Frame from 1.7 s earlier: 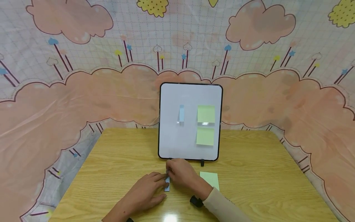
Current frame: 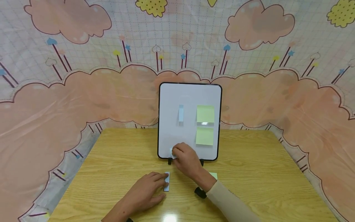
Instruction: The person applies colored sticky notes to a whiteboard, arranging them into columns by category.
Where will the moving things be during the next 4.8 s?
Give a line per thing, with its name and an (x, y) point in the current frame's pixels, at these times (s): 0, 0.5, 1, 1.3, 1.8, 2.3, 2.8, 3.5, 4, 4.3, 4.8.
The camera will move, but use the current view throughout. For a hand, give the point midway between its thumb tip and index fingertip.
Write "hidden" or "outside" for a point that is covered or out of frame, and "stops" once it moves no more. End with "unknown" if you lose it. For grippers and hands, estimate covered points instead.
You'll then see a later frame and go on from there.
narrow light blue sticky note: (172, 154) (174, 150) (178, 145) (179, 143) (180, 140) (179, 137) (180, 136) stops
right hand: (171, 155) (173, 151) (175, 147) (176, 145) (177, 142) (177, 140) (177, 138) stops

